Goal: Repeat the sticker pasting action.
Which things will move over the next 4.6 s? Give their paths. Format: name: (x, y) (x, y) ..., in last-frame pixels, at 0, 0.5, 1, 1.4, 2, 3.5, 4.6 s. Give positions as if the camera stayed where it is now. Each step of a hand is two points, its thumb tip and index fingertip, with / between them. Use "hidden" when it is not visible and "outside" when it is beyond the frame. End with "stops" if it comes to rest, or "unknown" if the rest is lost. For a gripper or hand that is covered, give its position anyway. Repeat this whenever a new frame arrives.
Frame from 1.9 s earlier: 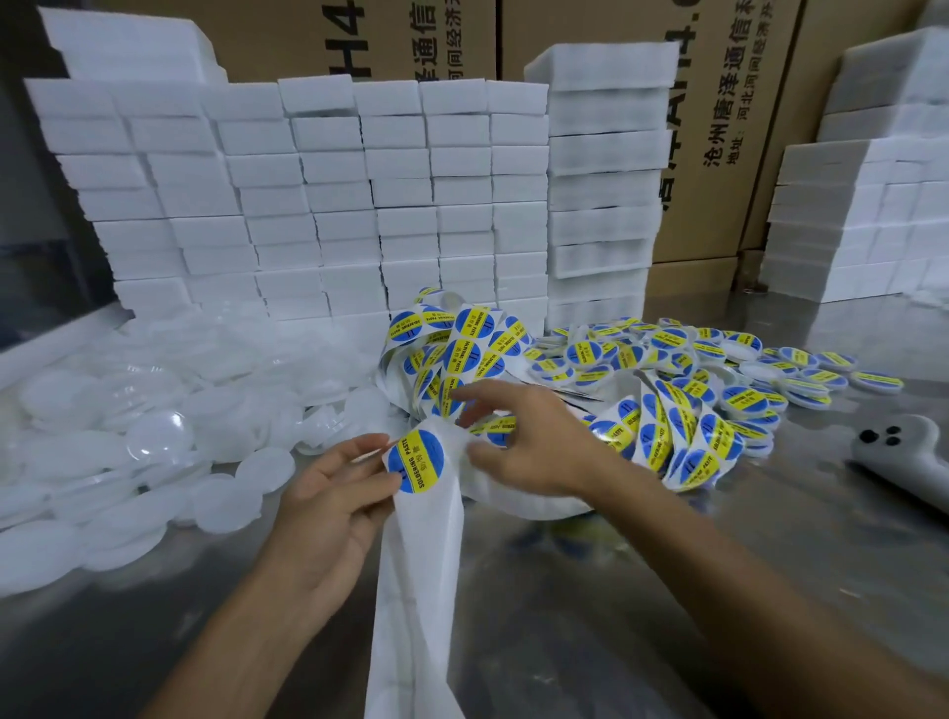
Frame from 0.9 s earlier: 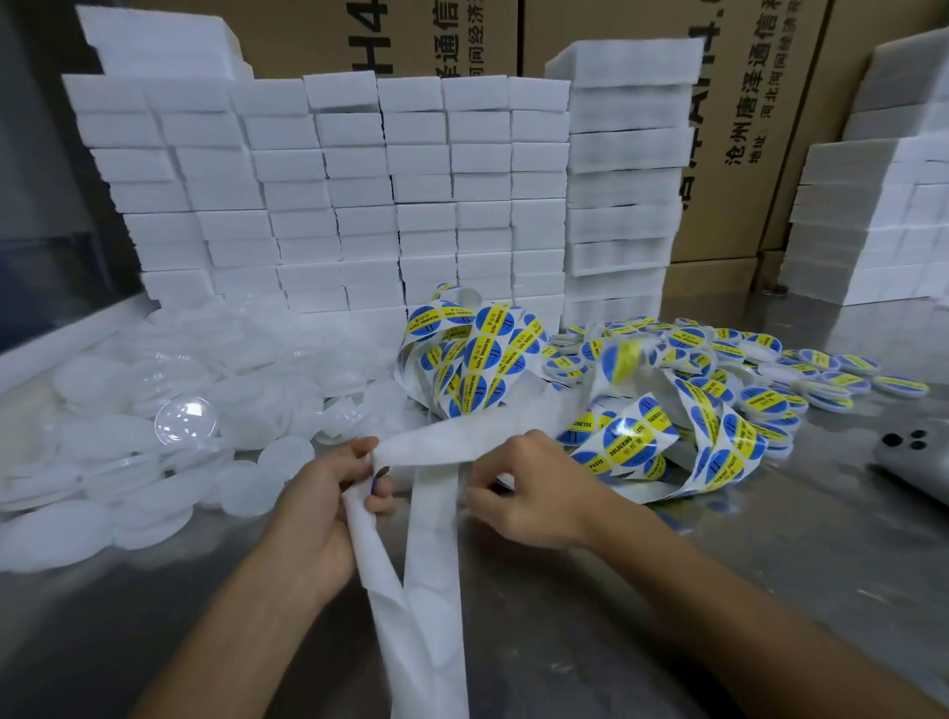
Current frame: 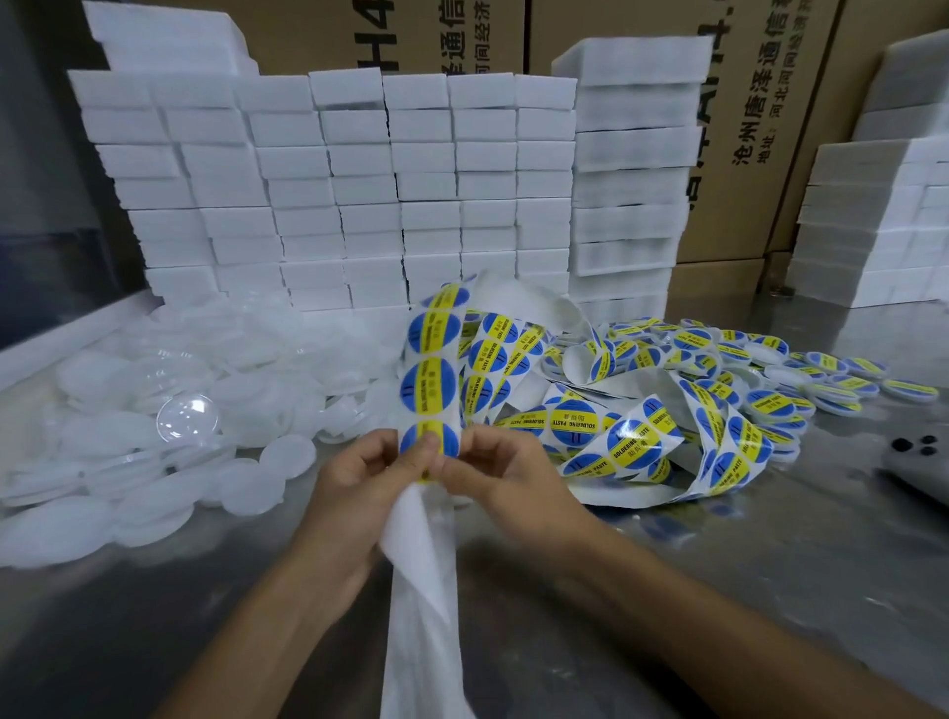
long backing strip of blue and yellow stickers: (430, 430) (471, 431) (445, 442) (449, 432) (445, 440) (488, 397) (488, 397)
white plastic disc: hidden hidden hidden hidden hidden (415, 451) (432, 441)
round blue and yellow sticker: hidden (468, 410) (442, 423) (464, 423) (422, 436) (462, 387) (447, 431)
left hand: (435, 441)/(441, 447) (456, 467)/(467, 456) (433, 459)/(448, 461) (425, 465)/(438, 456) (392, 481)/(395, 471) (432, 470)/(413, 422) (410, 457)/(403, 436)
right hand: (428, 462)/(433, 469) (472, 409)/(502, 418) (446, 449)/(448, 440) (480, 424)/(478, 435) (444, 460)/(439, 451) (447, 439)/(465, 397) (465, 428)/(463, 424)

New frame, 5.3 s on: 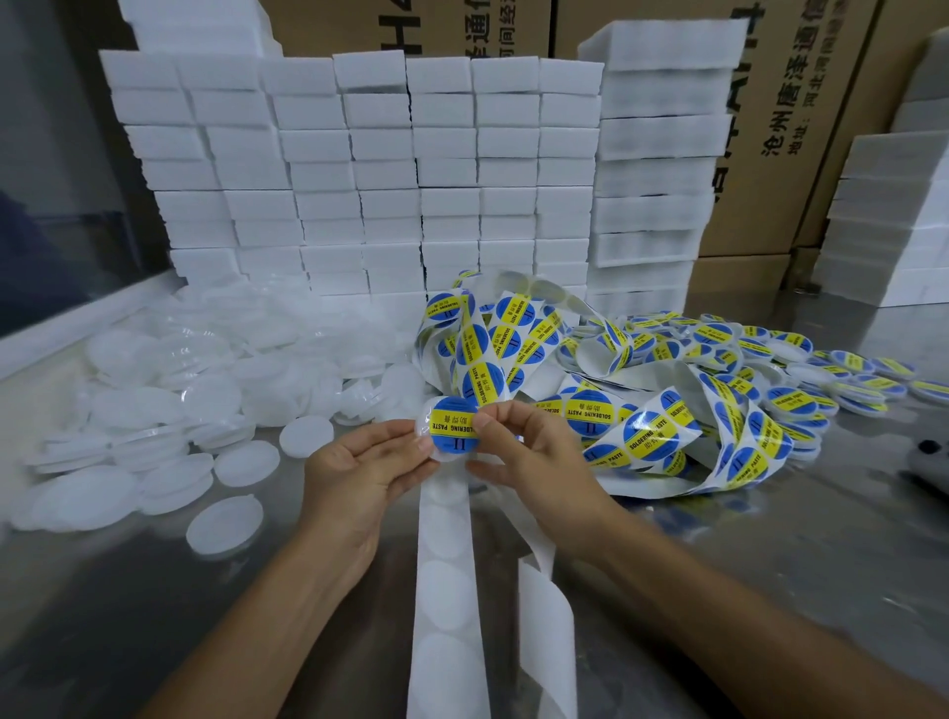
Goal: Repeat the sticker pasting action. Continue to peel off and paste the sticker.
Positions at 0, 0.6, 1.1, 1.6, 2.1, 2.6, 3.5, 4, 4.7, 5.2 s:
long backing strip of blue and yellow stickers: (480, 383) (480, 383) (480, 383) (480, 383) (480, 383) (480, 383) (480, 383) (480, 383) (513, 456) (477, 450)
white plastic disc: (448, 427) (444, 425) (447, 429) (452, 431) (458, 426) (464, 438) (448, 454) (459, 469) (520, 394) (575, 338)
round blue and yellow sticker: (454, 424) (453, 422) (451, 427) (455, 431) (462, 424) (467, 438) (450, 454) (457, 472) (520, 394) (575, 338)
round blue and yellow sticker: hidden hidden hidden hidden hidden hidden hidden hidden (506, 459) (462, 450)
left hand: (429, 442)/(415, 425) (417, 440)/(408, 424) (423, 443)/(413, 425) (432, 439)/(421, 424) (433, 443)/(424, 420) (435, 448)/(446, 422) (420, 432)/(425, 427) (439, 435)/(452, 425) (485, 477)/(472, 446) (457, 458)/(452, 450)
right hand: (474, 415)/(462, 429) (475, 413)/(463, 423) (473, 417)/(462, 423) (471, 421)/(468, 427) (460, 427)/(488, 398) (482, 409)/(480, 426) (433, 480)/(452, 417) (451, 445)/(481, 445) (530, 395)/(524, 390) (590, 347)/(588, 333)

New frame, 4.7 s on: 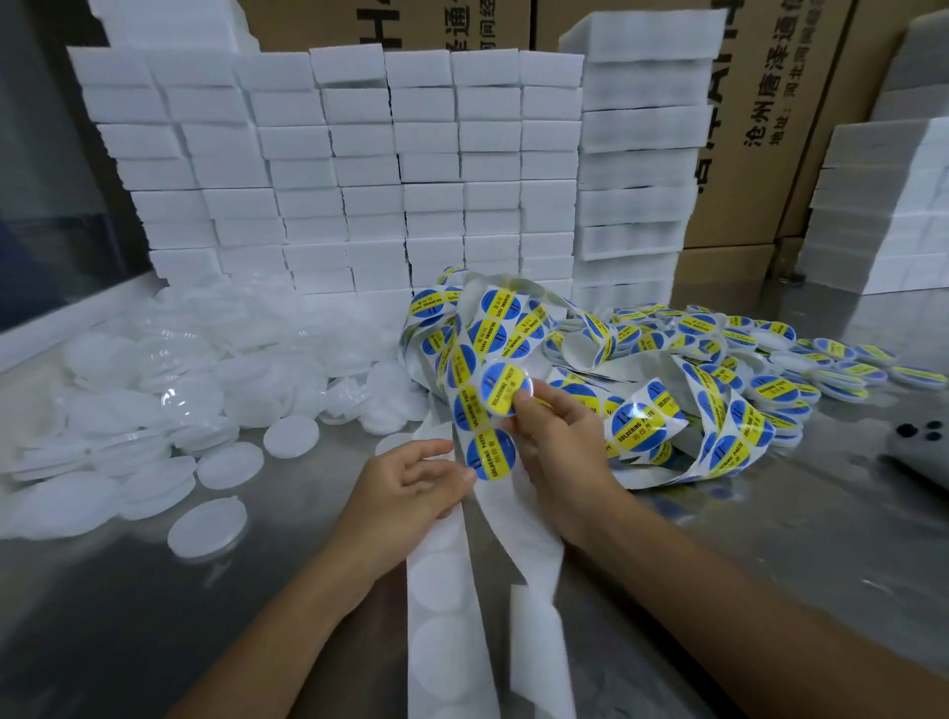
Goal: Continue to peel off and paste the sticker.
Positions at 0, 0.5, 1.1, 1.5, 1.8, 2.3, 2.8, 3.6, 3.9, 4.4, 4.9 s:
long backing strip of blue and yellow stickers: (486, 449) (450, 445) (457, 447) (453, 441) (422, 433) (420, 426) (426, 421) (417, 418) (408, 403) (417, 403) (469, 456)
white plastic disc: (504, 388) (556, 331) hidden hidden hidden hidden hidden hidden hidden hidden hidden
white plastic disc: hidden hidden hidden hidden hidden hidden hidden hidden (456, 469) (470, 501) (454, 424)
round blue and yellow sticker: (504, 388) (556, 331) hidden hidden hidden hidden hidden hidden hidden hidden hidden
round blue and yellow sticker: (491, 454) (446, 446) (451, 450) (449, 435) (421, 419) (428, 400) (436, 409) (503, 369) (488, 370) (486, 385) (487, 374)
left hand: (469, 472)/(457, 441) (441, 454)/(437, 446) (446, 455)/(440, 457) (442, 436)/(447, 471) (411, 422)/(438, 447) (429, 460)/(434, 432) (419, 466)/(451, 439) (420, 500)/(464, 479) (463, 485)/(468, 460) (476, 510)/(475, 488) (465, 439)/(455, 389)
right hand: (513, 389)/(508, 384) (572, 339)/(569, 325) (685, 344)/(676, 350) (524, 347)/(513, 343) (436, 452)/(431, 441) (442, 437)/(434, 415) (449, 422)/(451, 420) (522, 377)/(515, 376) (517, 391)/(505, 376) (501, 389)/(505, 362) (463, 391)/(500, 345)

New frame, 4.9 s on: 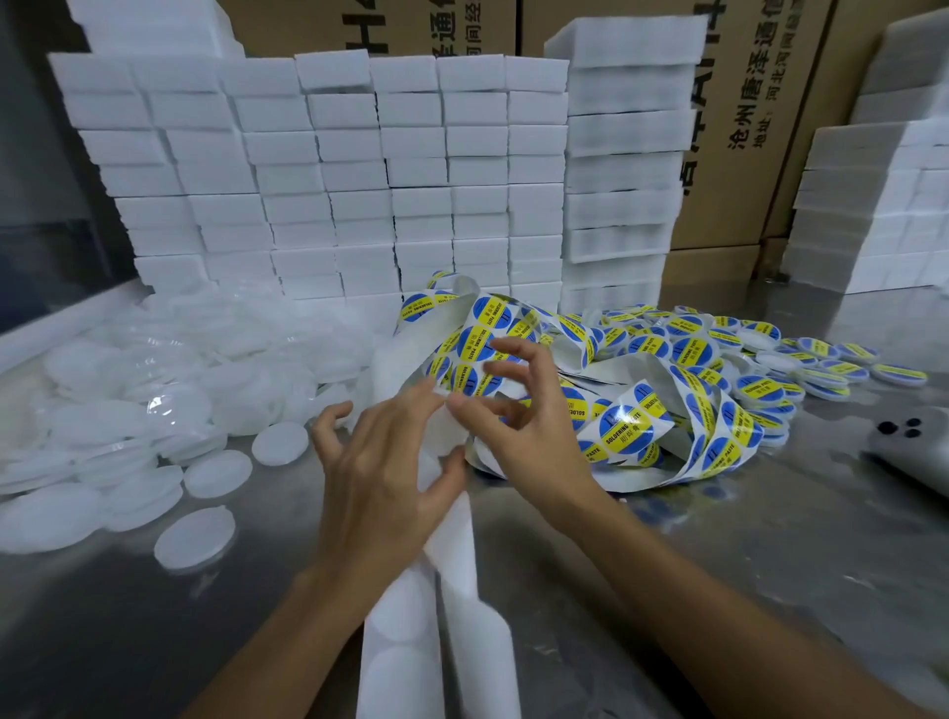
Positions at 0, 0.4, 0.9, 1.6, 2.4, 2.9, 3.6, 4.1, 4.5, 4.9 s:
white plastic disc: (442, 430) (452, 397) (430, 409) (424, 412) (430, 415) (434, 419) (437, 415) (421, 426) (476, 394) hidden
round blue and yellow sticker: (474, 379) (500, 340) (465, 356) (432, 406) (436, 415) (437, 418) (440, 414) (424, 426) (476, 394) hidden
left hand: (454, 444)/(442, 395) (423, 429)/(407, 397) (410, 434)/(412, 421) (403, 433)/(405, 418) (422, 438)/(408, 418) (419, 442)/(422, 399) (424, 441)/(432, 395) (392, 427)/(405, 412) (413, 415)/(422, 423) (412, 457)/(382, 434)
right hand: (450, 397)/(487, 350) (461, 406)/(504, 345) (442, 415)/(472, 363) (458, 404)/(457, 391) (453, 408)/(454, 402) (447, 400)/(451, 396) (454, 397)/(457, 396) (419, 443)/(428, 390) (462, 410)/(473, 379) (628, 303)/(638, 309)

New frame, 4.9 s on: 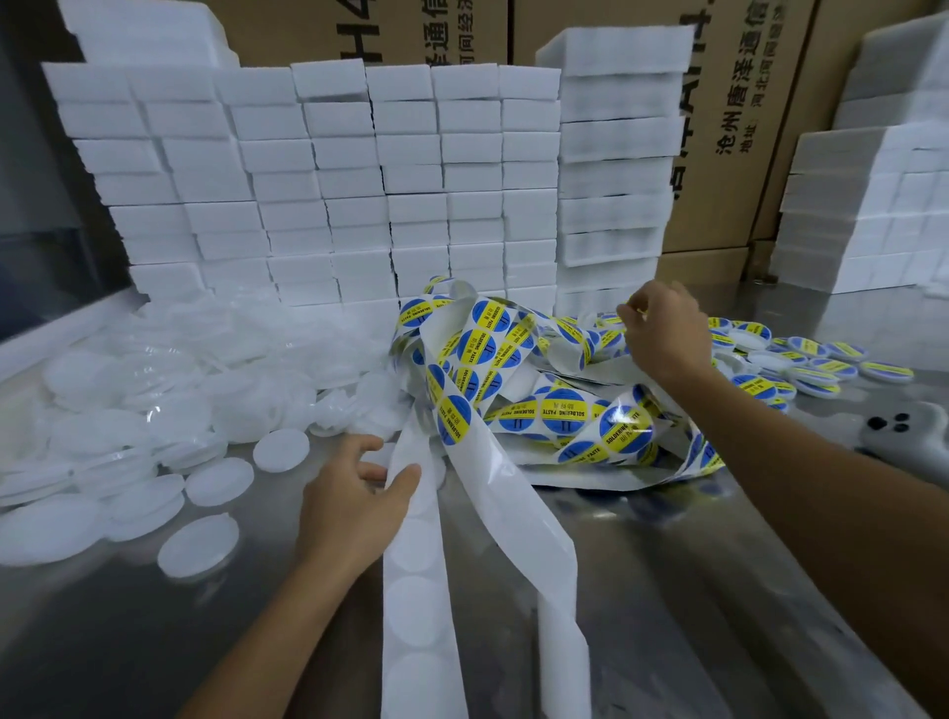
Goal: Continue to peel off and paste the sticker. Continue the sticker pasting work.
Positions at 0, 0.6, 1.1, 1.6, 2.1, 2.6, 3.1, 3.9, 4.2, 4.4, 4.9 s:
long backing strip of blue and yellow stickers: (464, 437) (464, 437) (457, 430) (439, 427) (418, 419) (460, 466) stops
white plastic disc: hidden hidden hidden hidden hidden (384, 463) (385, 466) (421, 425) stops
round blue and yellow sticker: (454, 418) (454, 418) (447, 406) (436, 398) (473, 366) (445, 374) (451, 374) (454, 364) (453, 365) (459, 376) (422, 414)
left hand: (415, 460)/(384, 438) (404, 470)/(389, 455) (409, 437)/(409, 445) (418, 446)/(418, 428) (405, 452)/(397, 452) (334, 470)/(280, 453) (394, 482)/(397, 465) (436, 444)/(406, 406) (407, 438)/(397, 411) (399, 436)/(392, 419) (399, 434)/(394, 419)
right hand: (624, 305)/(633, 312) (529, 329)/(529, 337) (461, 434)/(444, 397) (440, 421)/(436, 412) (490, 374)/(487, 368) (469, 381)/(465, 367) (462, 387)/(465, 381) (432, 426)/(462, 381) (438, 420)/(463, 381) (465, 392)/(469, 382) (446, 414)/(445, 405)

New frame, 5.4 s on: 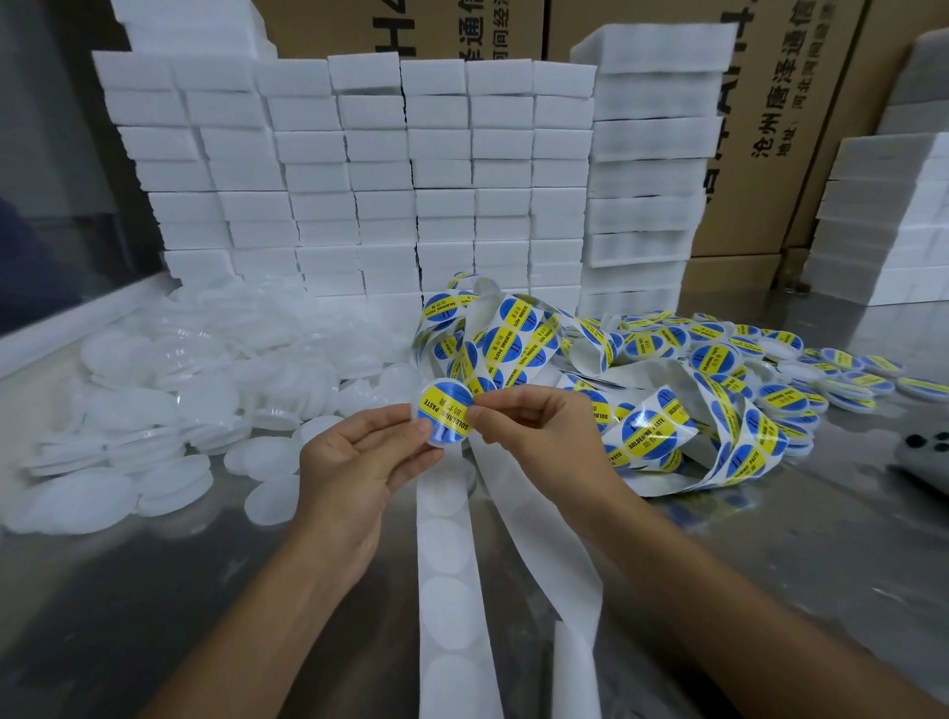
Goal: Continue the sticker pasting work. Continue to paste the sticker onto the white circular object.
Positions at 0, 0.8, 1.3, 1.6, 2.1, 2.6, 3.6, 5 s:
long backing strip of blue and yellow stickers: (492, 457) (492, 457) (492, 457) (492, 457) (492, 457) (492, 457) (498, 421) (482, 415)
white plastic disc: (443, 412) (448, 410) (462, 422) (466, 428) (445, 434) (449, 427) hidden hidden
round blue and yellow sticker: (446, 411) (450, 408) (466, 420) (469, 423) (447, 433) (450, 427) hidden hidden
left hand: (426, 424)/(417, 411) (433, 429)/(428, 418) (450, 436)/(453, 433) (456, 442)/(456, 441) (416, 419)/(423, 418) (419, 409)/(430, 411) (519, 501)/(507, 444) (456, 442)/(463, 424)
right hand: (470, 411)/(470, 402) (458, 404)/(468, 387) (465, 397)/(479, 417) (449, 411)/(489, 432) (434, 434)/(464, 413) (430, 461)/(449, 384) (655, 339)/(671, 348) (480, 417)/(477, 389)

